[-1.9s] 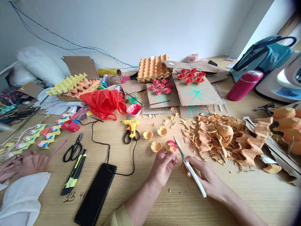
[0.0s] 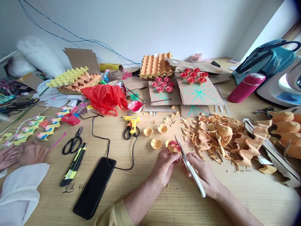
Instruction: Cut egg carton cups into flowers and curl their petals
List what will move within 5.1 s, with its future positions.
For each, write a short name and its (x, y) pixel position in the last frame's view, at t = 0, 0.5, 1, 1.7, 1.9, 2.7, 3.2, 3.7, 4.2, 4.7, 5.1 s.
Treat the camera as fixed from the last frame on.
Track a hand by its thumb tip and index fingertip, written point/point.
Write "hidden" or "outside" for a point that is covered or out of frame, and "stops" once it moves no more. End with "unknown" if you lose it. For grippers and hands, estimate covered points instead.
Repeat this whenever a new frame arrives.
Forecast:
white-handled scissors: (188, 164) (188, 165) (188, 163) (186, 165) (186, 165) (186, 165) (190, 159) (202, 144) (201, 142) (201, 145) (192, 154)
orange egg carton cup with red patch: (174, 147) (172, 145) (169, 143) (169, 144) (169, 145) (169, 145) (170, 146) (185, 156) (181, 155) (182, 158) (175, 150)
left hand: (181, 153)/(178, 158) (177, 151)/(175, 152) (171, 147)/(170, 150) (172, 150)/(171, 146) (171, 153)/(172, 146) (172, 154)/(171, 150) (172, 153)/(171, 147) (186, 162)/(186, 156) (177, 154)/(175, 151) (185, 158)/(181, 157) (177, 152)/(176, 144)
right hand: (186, 171)/(188, 174) (186, 172)/(190, 175) (185, 170)/(187, 172) (185, 173)/(189, 173) (184, 173)/(189, 172) (187, 173)/(194, 175) (187, 164)/(192, 168) (191, 158)/(190, 151) (193, 155)/(189, 149) (190, 158)/(191, 149) (190, 160)/(191, 166)

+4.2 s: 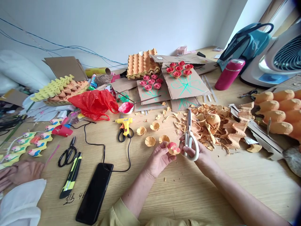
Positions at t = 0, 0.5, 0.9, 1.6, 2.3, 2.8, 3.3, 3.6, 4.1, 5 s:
white-handled scissors: (190, 134) (190, 136) (182, 146) (184, 148) (178, 152) (178, 152) (177, 154) stops
orange egg carton cup with red patch: (173, 149) (174, 152) (167, 145) (171, 149) (163, 142) (163, 142) (164, 142) (164, 143) (165, 144) (164, 146)
left hand: (169, 148)/(167, 146) (176, 151)/(174, 151) (168, 147)/(168, 139) (171, 151)/(173, 143) (164, 143)/(162, 142) (164, 143)/(162, 143) (165, 144)/(163, 144) (167, 145)/(167, 145) (167, 146)/(167, 145) (168, 148)/(168, 148)
right hand: (183, 147)/(181, 142) (181, 150)/(181, 141) (181, 152)/(183, 157) (185, 153)/(185, 161) (178, 157)/(185, 161) (179, 158)/(182, 158) (179, 159)/(180, 156) (178, 160)/(180, 156) (178, 162)/(180, 154) (177, 166)/(181, 158)

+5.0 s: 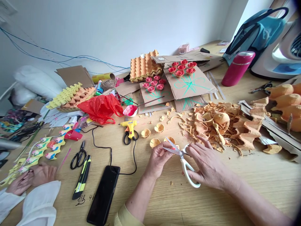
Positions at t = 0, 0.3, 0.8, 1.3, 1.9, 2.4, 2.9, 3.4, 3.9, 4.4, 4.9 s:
white-handled scissors: (183, 158) (183, 158) (184, 159) (184, 159) (183, 160) (184, 156) (193, 145) (192, 143) (195, 139) (196, 139) (186, 149)
orange egg carton cup with red patch: (169, 148) (169, 149) (170, 149) (169, 151) (169, 152) (170, 151) (174, 156) (181, 160) (181, 155) (180, 152) (171, 145)
left hand: (174, 151)/(174, 151) (173, 151)/(174, 151) (176, 154)/(177, 155) (175, 153)/(173, 154) (174, 155)/(173, 156) (175, 155)/(169, 151) (179, 157)/(175, 155) (186, 164)/(182, 150) (187, 166)/(182, 143) (181, 156)/(180, 143) (174, 150)/(169, 138)
right hand: (183, 169)/(188, 160) (185, 167)/(190, 162) (186, 168)/(191, 163) (186, 168)/(194, 166) (185, 170)/(192, 167) (186, 161)/(191, 163) (187, 158)/(189, 156) (185, 159)/(186, 152) (187, 155)/(187, 146) (185, 154)/(188, 146) (184, 158)/(188, 160)

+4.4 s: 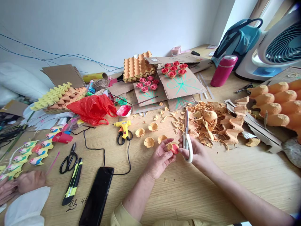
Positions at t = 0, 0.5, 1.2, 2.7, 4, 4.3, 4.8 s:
white-handled scissors: (187, 136) (179, 146) (175, 154) (176, 156) (175, 155) (175, 155) (179, 145)
orange egg carton cup with red patch: (173, 149) (164, 143) (158, 141) (162, 145) (159, 141) (159, 141) (161, 142)
left hand: (174, 152)/(173, 140) (167, 147)/(162, 136) (161, 144)/(155, 136) (167, 149)/(162, 140) (162, 147)/(156, 136) (162, 147)/(156, 135) (163, 147)/(158, 134)
right hand: (177, 151)/(180, 143) (177, 155)/(180, 156) (174, 160)/(179, 160) (175, 167)/(178, 160) (176, 162)/(182, 161) (177, 162)/(183, 161) (178, 153)/(183, 155)

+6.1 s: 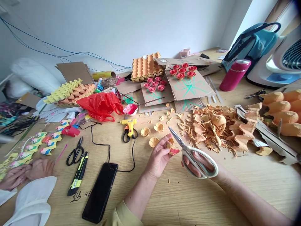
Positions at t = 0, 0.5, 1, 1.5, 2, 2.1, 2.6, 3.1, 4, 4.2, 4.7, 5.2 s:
white-handled scissors: (189, 151) (191, 149) (183, 154) (181, 153) (180, 154) (180, 154) (181, 155) stops
orange egg carton cup with red patch: (172, 149) (176, 152) (167, 143) (167, 141) (168, 145) (168, 146) (169, 147) stops
left hand: (170, 150)/(171, 136) (176, 154)/(179, 145) (168, 143)/(166, 143) (167, 143)/(166, 141) (171, 146)/(171, 144) (172, 146)/(171, 145) (171, 148)/(172, 146) (171, 148)/(172, 146) (172, 148)/(172, 147) (170, 146)/(172, 147) (172, 149)/(172, 148) (173, 149)/(173, 150)
right hand: (192, 152)/(186, 165) (195, 149)/(188, 162) (180, 159)/(187, 165) (182, 160)/(186, 158) (180, 164)/(185, 158) (180, 165)/(185, 158) (180, 167)/(189, 162) (183, 164)/(189, 164) (182, 167)/(183, 162) (181, 167)/(184, 161) (181, 167)/(186, 160) (182, 167)/(189, 164)

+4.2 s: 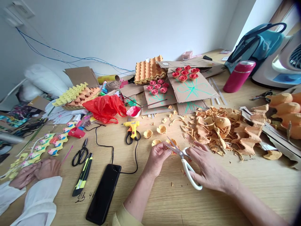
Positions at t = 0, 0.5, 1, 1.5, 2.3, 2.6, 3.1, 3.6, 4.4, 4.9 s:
white-handled scissors: (184, 159) (184, 158) (184, 160) (184, 161) (191, 146) (199, 140) (201, 142) (194, 148) (185, 159) (185, 160)
orange egg carton cup with red patch: (173, 150) (173, 150) (171, 151) (170, 151) (180, 163) (182, 155) (181, 152) (175, 146) (169, 145) (170, 145)
left hand: (173, 149)/(175, 149) (175, 151)/(175, 150) (176, 151)/(176, 152) (174, 153)/(173, 154) (185, 164)/(181, 152) (188, 166)/(183, 146) (185, 160)/(182, 151) (178, 153)/(173, 152) (171, 149)/(169, 151) (173, 149)/(170, 152)
right hand: (184, 170)/(187, 164) (185, 170)/(189, 163) (185, 170)/(193, 168) (185, 172)/(192, 169) (184, 162)/(186, 155) (188, 154)/(190, 147) (188, 157)/(192, 148) (186, 160)/(189, 157) (181, 166)/(186, 168) (182, 168)/(185, 169)

